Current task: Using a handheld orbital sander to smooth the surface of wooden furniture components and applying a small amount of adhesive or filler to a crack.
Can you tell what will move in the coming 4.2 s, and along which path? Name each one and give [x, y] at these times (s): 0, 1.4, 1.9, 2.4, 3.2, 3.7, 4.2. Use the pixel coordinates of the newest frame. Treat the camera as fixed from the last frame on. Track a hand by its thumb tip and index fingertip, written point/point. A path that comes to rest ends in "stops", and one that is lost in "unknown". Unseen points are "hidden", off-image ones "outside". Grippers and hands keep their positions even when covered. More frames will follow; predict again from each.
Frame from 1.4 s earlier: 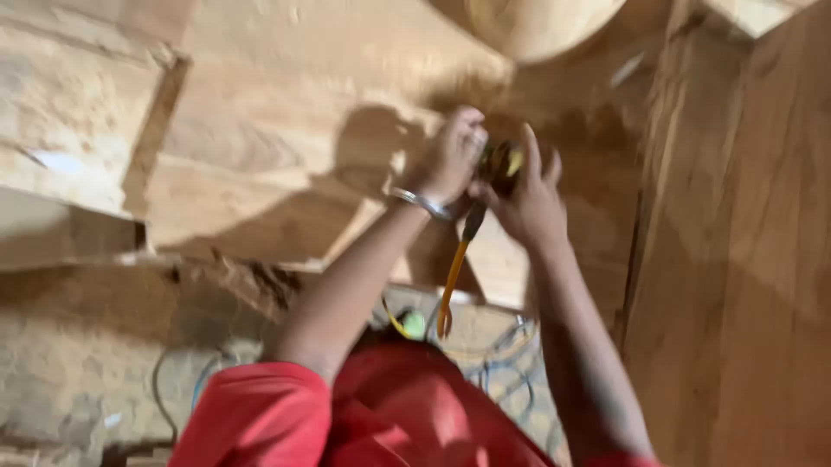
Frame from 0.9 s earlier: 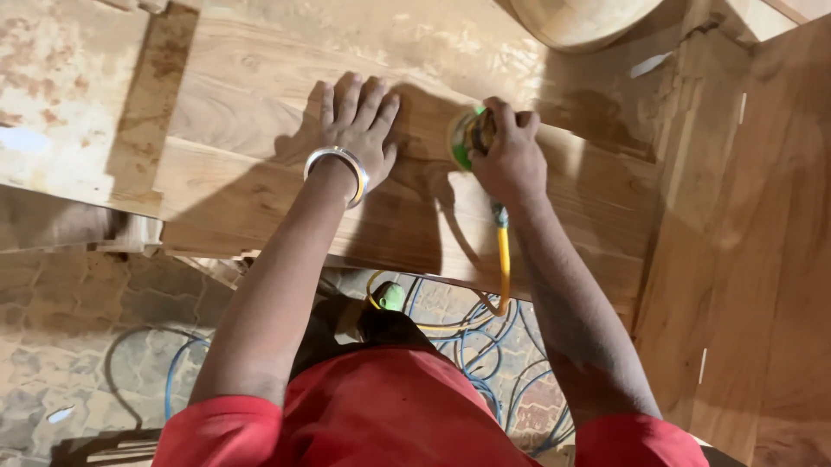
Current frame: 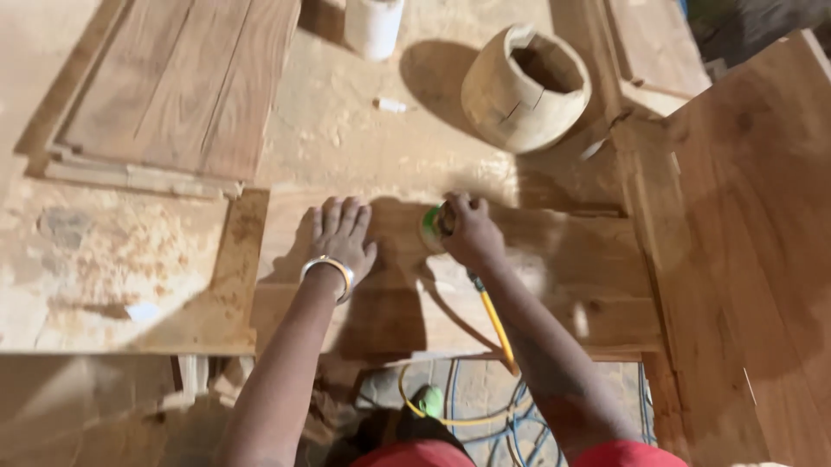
green orbital sander with yellow hose: [443, 223] [358, 194] [474, 215] [516, 207] [599, 245] [599, 261] [599, 209]
left hand: [374, 244]/[364, 204] [331, 275]/[296, 244] [488, 251]/[488, 186] [536, 199]/[486, 106] [523, 225]/[515, 207] [511, 232]/[502, 209] [518, 233]/[508, 215]
right hand: [443, 236]/[448, 195] [364, 199]/[360, 164] [457, 217]/[467, 187] [509, 215]/[527, 181] [594, 250]/[619, 223] [593, 272]/[612, 242] [595, 217]/[613, 187]

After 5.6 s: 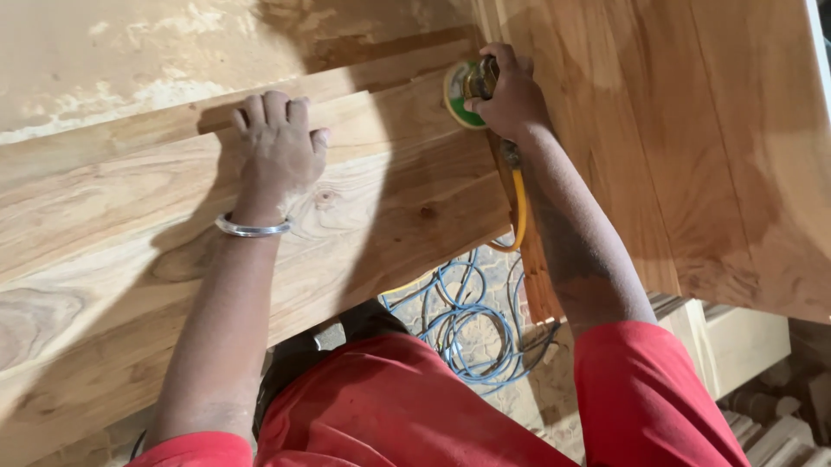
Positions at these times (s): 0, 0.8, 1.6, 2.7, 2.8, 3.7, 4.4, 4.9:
green orbital sander with yellow hose: [473, 90] [418, 76] [426, 131] [355, 73] [360, 73] [287, 111] [260, 124] [274, 137]
light wooden panel with swirled grain: [221, 253] [221, 253] [234, 259] [206, 249] [206, 246] [182, 226] [167, 211] [176, 208]
left hand: [330, 136]/[306, 112] [330, 136]/[303, 99] [355, 191]/[329, 133] [338, 192]/[305, 135] [337, 196]/[305, 137] [314, 279]/[292, 217] [299, 282]/[292, 233] [273, 274]/[291, 237]
right hand: [469, 106]/[487, 50] [419, 95]/[428, 30] [427, 151]/[436, 91] [359, 90]/[368, 26] [363, 89]/[371, 24] [300, 128]/[288, 65] [275, 148]/[257, 80] [287, 157]/[267, 93]

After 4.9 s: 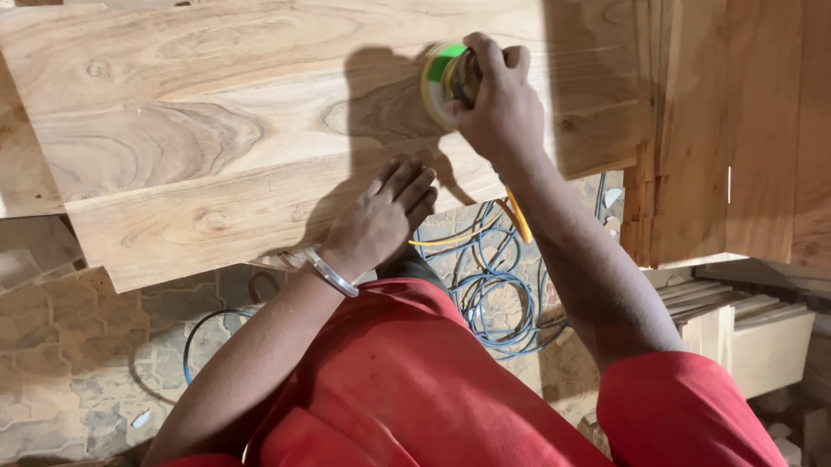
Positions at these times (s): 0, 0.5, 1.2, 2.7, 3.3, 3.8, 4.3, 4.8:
green orbital sander with yellow hose: [454, 83] [454, 98] [480, 92] [435, 151] [440, 163] [444, 175] [466, 210] [448, 216]
left hand: [408, 213]/[434, 183] [411, 217]/[413, 207] [332, 158]/[374, 152] [450, 194]/[441, 152] [494, 218]/[484, 188] [504, 223]/[496, 199] [533, 229]/[528, 217] [511, 231]/[507, 219]
right hand: [453, 106]/[472, 38] [452, 125]/[470, 58] [474, 122]/[498, 55] [443, 171]/[466, 129] [432, 172]/[445, 162] [445, 189]/[458, 161] [472, 226]/[470, 190] [472, 240]/[464, 204]

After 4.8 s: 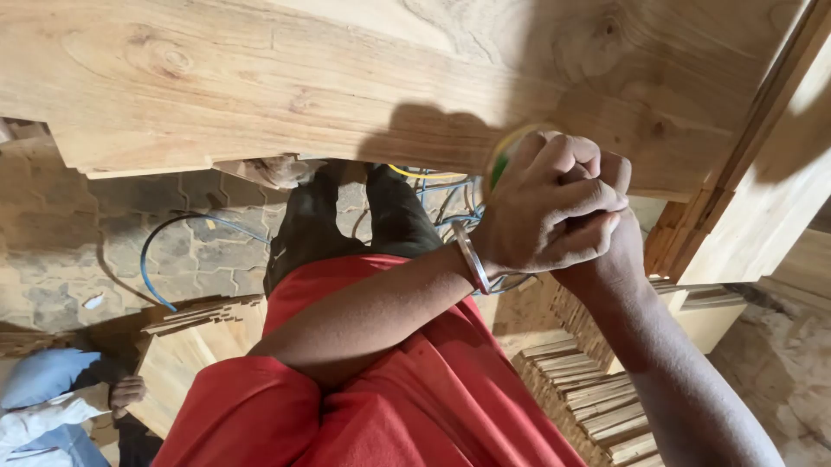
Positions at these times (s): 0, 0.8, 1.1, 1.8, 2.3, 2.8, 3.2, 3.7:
green orbital sander with yellow hose: [526, 174] [553, 153] [522, 132] [453, 143] [315, 117] [425, 129] [477, 112] [442, 42]
left hand: [614, 217]/[616, 201] [655, 201]/[646, 181] [623, 174]/[614, 163] [529, 184]/[525, 175] [377, 170]/[382, 148] [493, 178]/[500, 161] [552, 148]/[550, 147] [457, 60]/outside
right hand: [534, 208]/[544, 164] [551, 190]/[562, 138] [537, 179]/[545, 128] [489, 190]/[481, 152] [343, 171]/[353, 125] [430, 178]/[451, 129] [486, 140]/[485, 122] [518, 201]/[552, 124]

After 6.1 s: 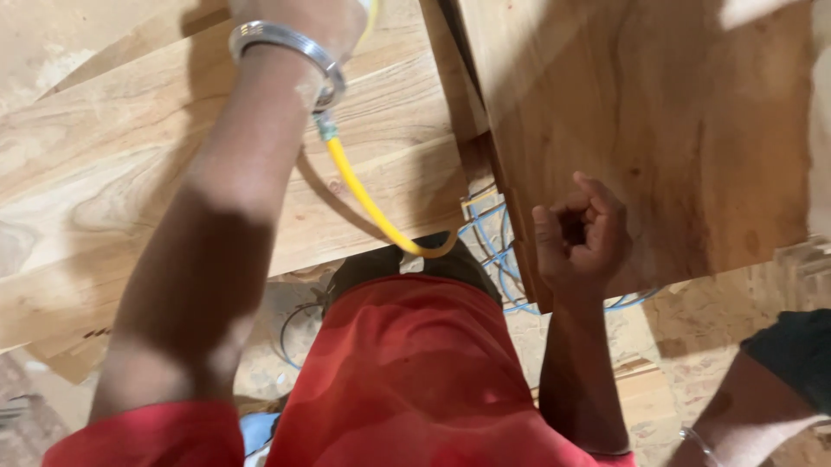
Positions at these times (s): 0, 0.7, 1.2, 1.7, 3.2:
green orbital sander with yellow hose: [331, 6] [391, 18] [426, 33] [477, 62] [395, 65]
left hand: [308, 29]/outside [404, 37]/outside [445, 53]/[436, 29] [486, 106]/[496, 34] [416, 83]/[414, 58]
right hand: [538, 210]/[580, 181] [524, 228]/[556, 204] [550, 235]/[578, 215] [583, 242]/[645, 213] [677, 159]/[737, 141]

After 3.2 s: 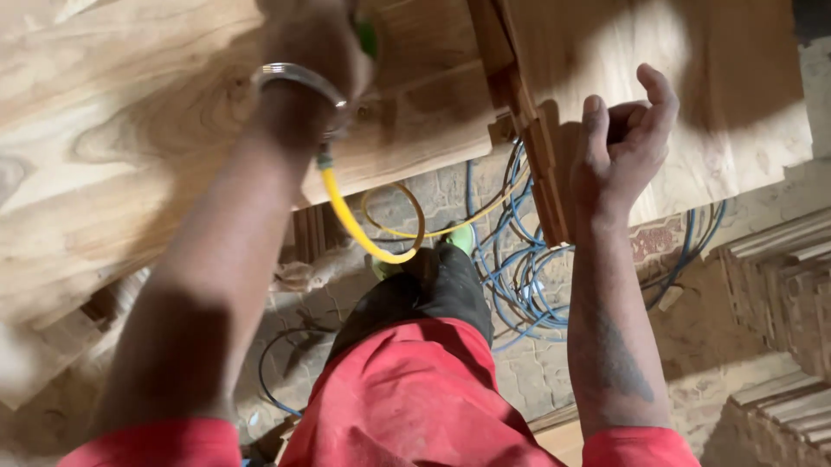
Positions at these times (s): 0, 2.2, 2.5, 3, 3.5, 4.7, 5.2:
green orbital sander with yellow hose: [340, 32] hidden [488, 51] [472, 84] [481, 95] [428, 109] [366, 137]
right hand: [596, 105]/[642, 83] [715, 101]/[749, 86] [727, 102]/[753, 85] [747, 92]/[776, 80] [754, 96]/[795, 72] [477, 166]/[495, 90] [359, 144]/[349, 91]

